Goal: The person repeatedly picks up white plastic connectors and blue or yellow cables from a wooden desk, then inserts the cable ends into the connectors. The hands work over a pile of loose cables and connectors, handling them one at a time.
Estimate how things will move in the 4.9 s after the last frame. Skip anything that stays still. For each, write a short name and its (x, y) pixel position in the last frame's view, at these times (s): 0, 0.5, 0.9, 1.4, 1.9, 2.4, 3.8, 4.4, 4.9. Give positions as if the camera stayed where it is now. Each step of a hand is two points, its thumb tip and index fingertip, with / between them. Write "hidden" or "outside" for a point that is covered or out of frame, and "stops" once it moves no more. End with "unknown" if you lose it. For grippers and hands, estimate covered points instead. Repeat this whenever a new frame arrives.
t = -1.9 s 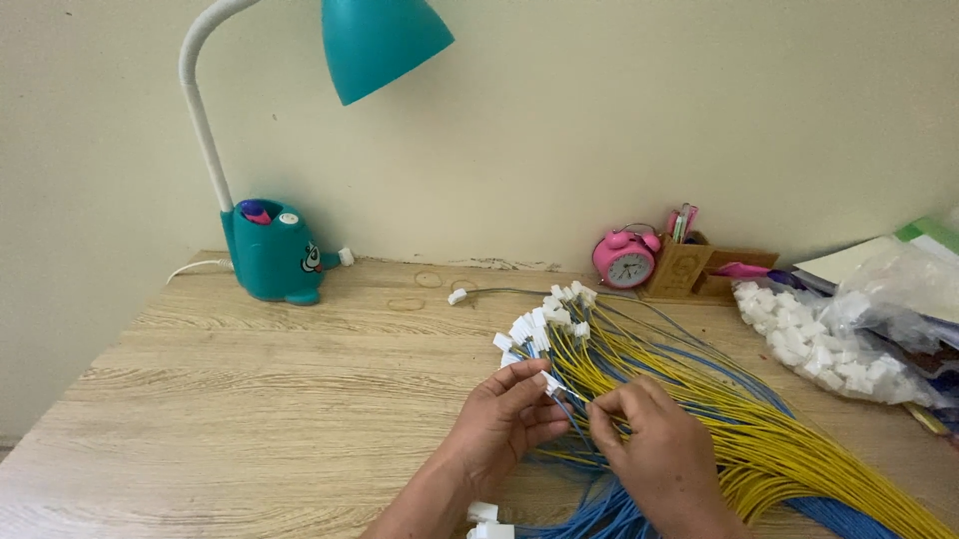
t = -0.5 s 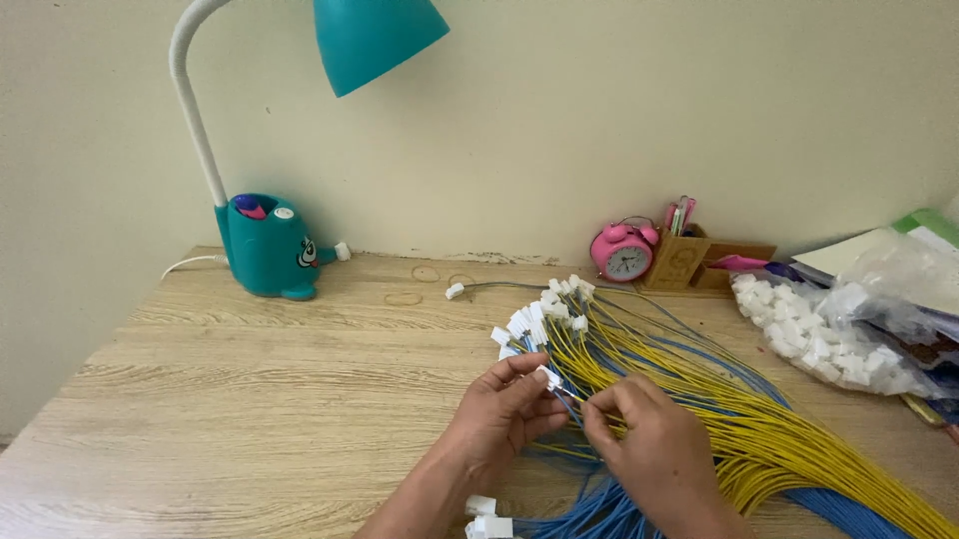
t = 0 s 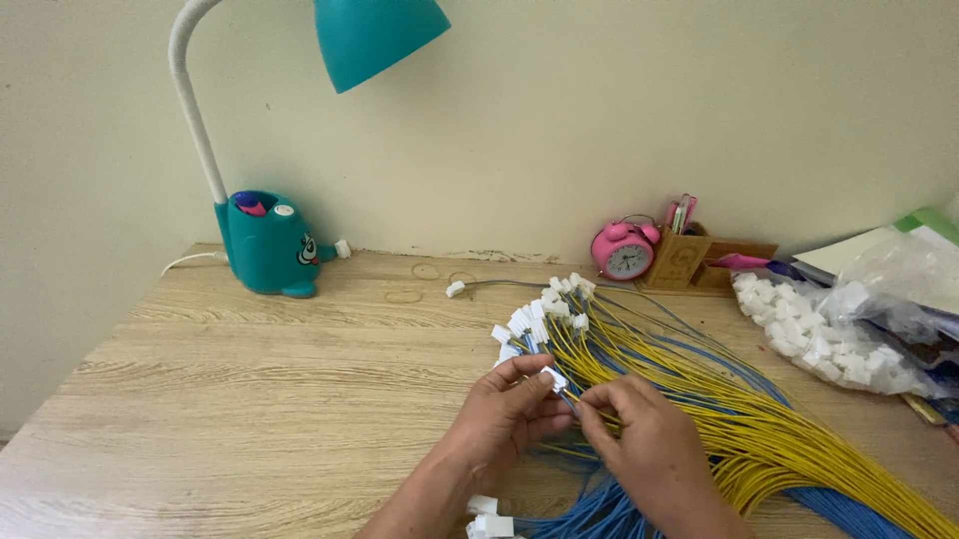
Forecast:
white connector with blue cable: (554, 380) (547, 374) (544, 375) (549, 378) (545, 376) (545, 378) (546, 383) (550, 383) (515, 361)
yellow cable: (587, 404) (589, 402) (585, 406) (591, 403) (584, 407) (582, 410) (580, 412) (581, 410) (565, 405)
left hand: (551, 379)/(551, 363) (544, 373)/(543, 360) (542, 372)/(541, 360) (549, 374)/(543, 367) (543, 373)/(537, 365) (545, 377)/(538, 366) (548, 381)/(542, 370) (551, 383)/(544, 371) (516, 360)/(514, 348)
right hand: (584, 411)/(584, 405) (585, 403)/(589, 405) (580, 409)/(585, 408) (585, 408)/(591, 408) (579, 410)/(581, 406) (576, 415)/(581, 411) (575, 414)/(577, 413) (574, 414)/(575, 409) (560, 416)/(564, 392)

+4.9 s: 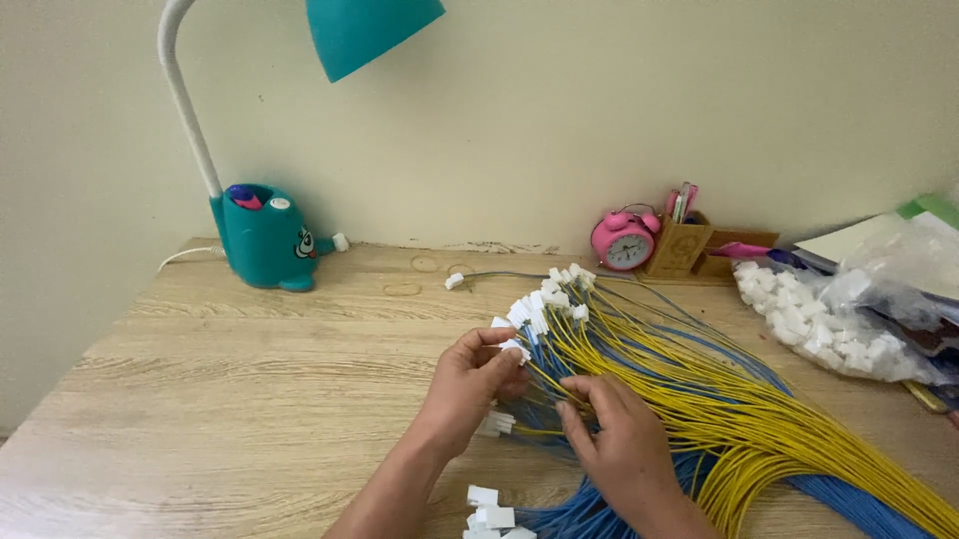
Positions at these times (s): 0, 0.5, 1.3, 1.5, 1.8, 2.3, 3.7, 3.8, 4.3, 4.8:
white connector with blue cable: hidden hidden hidden hidden (493, 519) (513, 488) (540, 375) (542, 376) (548, 378) (548, 383)
white connector with blue cable: hidden hidden hidden hidden (477, 495) (491, 465) (523, 398) stops
left hand: (516, 351)/(514, 339) (509, 351)/(509, 347) (561, 385)/(545, 422) (557, 384)/(555, 404) (556, 389)/(555, 403) (544, 368)/(560, 387) (539, 373)/(550, 355) (540, 372)/(551, 355) stops
right hand: (562, 406)/(565, 382) (554, 425)/(559, 410) (565, 518)/(562, 506) (551, 521)/(547, 517) (535, 515)/(529, 507) (541, 486)/(547, 496) (577, 412)/(572, 426) (603, 416)/(593, 424) outside outside

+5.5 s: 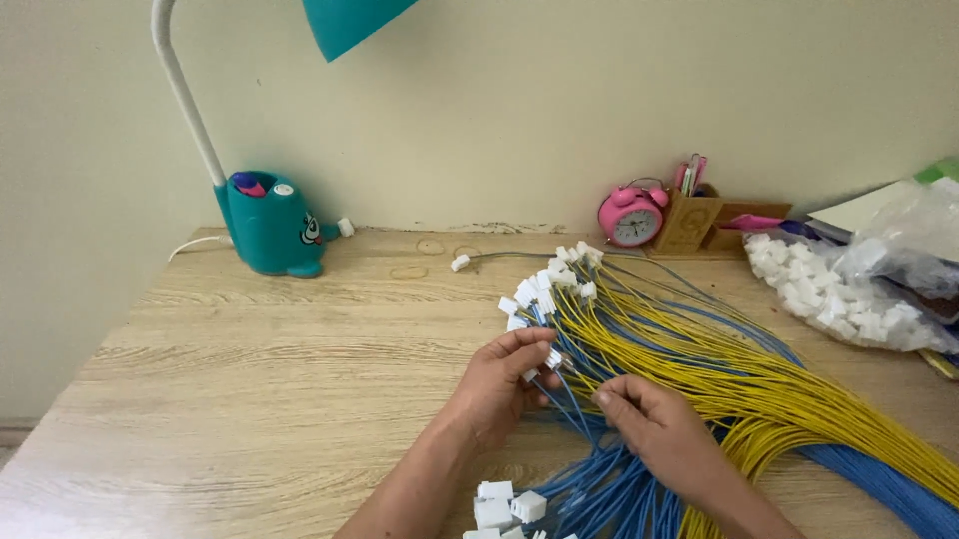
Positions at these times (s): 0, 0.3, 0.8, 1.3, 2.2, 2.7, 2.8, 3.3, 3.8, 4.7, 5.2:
white connector with blue cable: (529, 374) (530, 373) (531, 373) (532, 371) (534, 372) (538, 373) (538, 373) (525, 353) hidden hidden (523, 357)
right hand: (601, 396)/(593, 409) (601, 393)/(593, 410) (603, 395)/(608, 418) (606, 394)/(613, 414) (603, 399)/(610, 416) (612, 408)/(615, 418) (614, 407)/(617, 413) (612, 410)/(619, 423) (604, 405)/(613, 420) (605, 401)/(615, 421) (606, 407)/(621, 423)

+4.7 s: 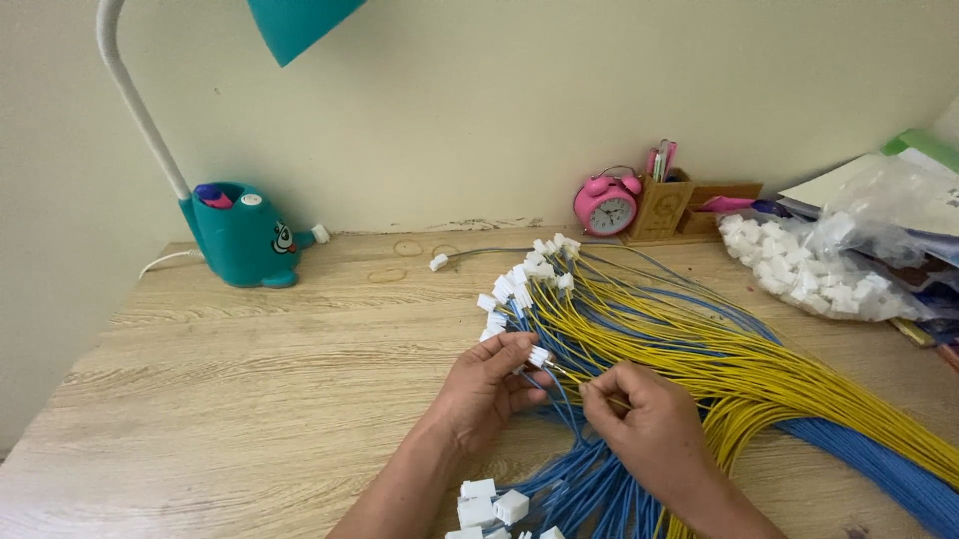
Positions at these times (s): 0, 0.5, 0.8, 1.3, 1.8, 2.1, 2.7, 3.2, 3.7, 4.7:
white connector with blue cable: (538, 356) (543, 359) (545, 361) (548, 364) (545, 360) (549, 362) (550, 365) (553, 366) (555, 340) hidden
yellow cable: (587, 386) (588, 391) (586, 392) (583, 391) (579, 385) (583, 386) (584, 388) (584, 388) (594, 366) hidden
white connector with blue cable: hidden (504, 353) (506, 353) (509, 356) (501, 355) (504, 359) (506, 364) (508, 363) (517, 343) (529, 346)
left hand: (531, 343)/(536, 342) (536, 346)/(537, 344) (538, 349)/(539, 346) (541, 350)/(544, 348) (538, 345)/(542, 338) (544, 347)/(551, 349) (548, 352)/(550, 351) (548, 352)/(556, 350) (537, 344)/(531, 330) (534, 341)/(535, 332)
right hand: (587, 392)/(597, 411) (589, 397)/(604, 412) (581, 395)/(595, 412) (578, 393)/(587, 406) (575, 389)/(572, 390) (581, 387)/(579, 392) (580, 390)/(584, 402) (577, 392)/(577, 399) (591, 372)/(592, 371) (629, 529)/(630, 533)

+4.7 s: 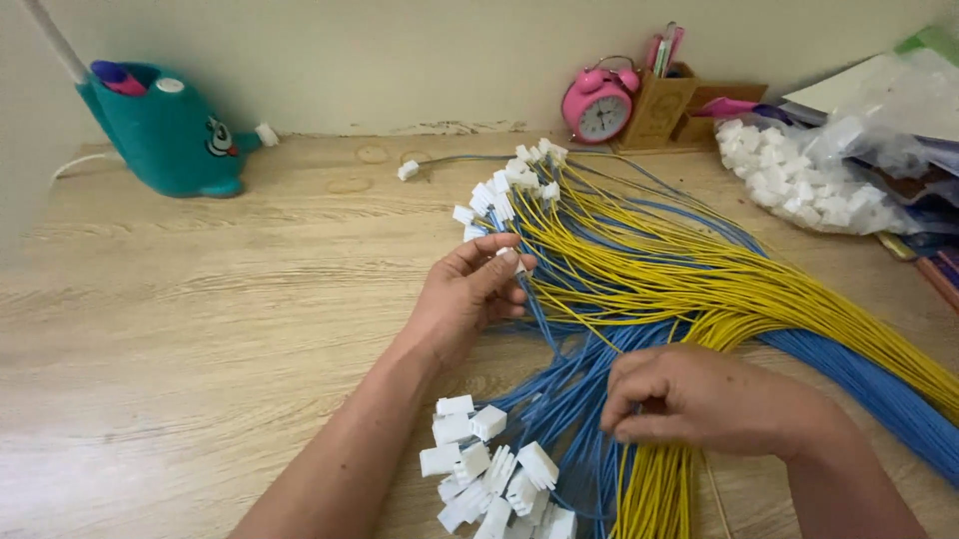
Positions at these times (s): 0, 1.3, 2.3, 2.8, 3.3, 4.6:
yellow cable: (623, 445) (636, 412) (597, 291) (581, 296) (599, 303) (593, 313)
left hand: (517, 255)/(517, 245) (517, 254)/(519, 244) (517, 259)/(521, 248) (515, 259)/(518, 253) (509, 263)/(515, 253) (508, 267)/(504, 260)
right hand: (609, 441)/(609, 443) (634, 404)/(637, 411) (601, 289)/(616, 316) (583, 303)/(582, 299) (602, 304)/(614, 324) (597, 315)/(615, 330)

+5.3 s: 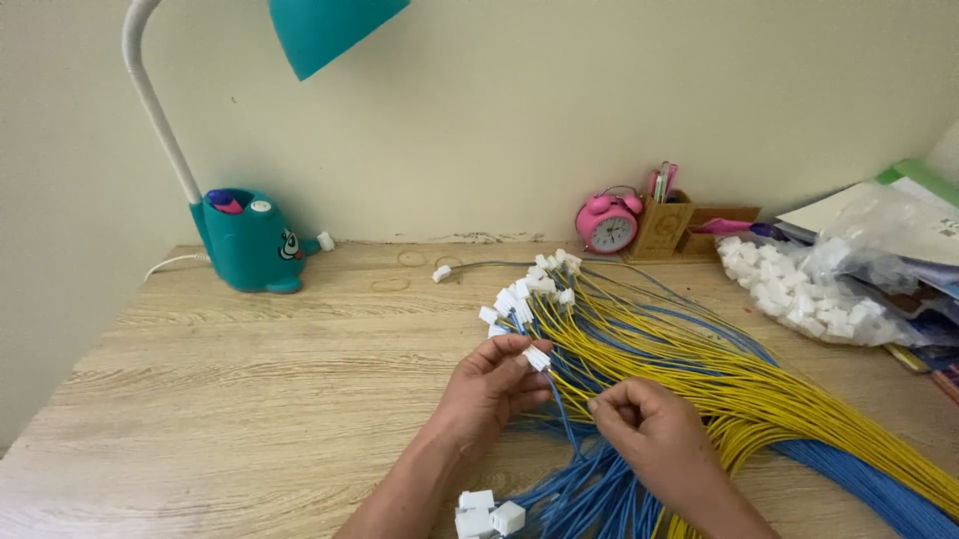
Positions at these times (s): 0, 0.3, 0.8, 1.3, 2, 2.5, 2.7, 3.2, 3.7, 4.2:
yellow cable: (595, 400) (592, 398) (583, 401) (582, 402) (577, 398) stops
right hand: (593, 404)/(601, 424) (592, 402)/(599, 422) (585, 407)/(587, 414) (581, 405)/(588, 426) (576, 405)/(575, 417) (572, 404)/(577, 423) (573, 406)/(577, 424) (581, 399)/(572, 408) (572, 403)/(575, 419) (572, 397)/(569, 410)

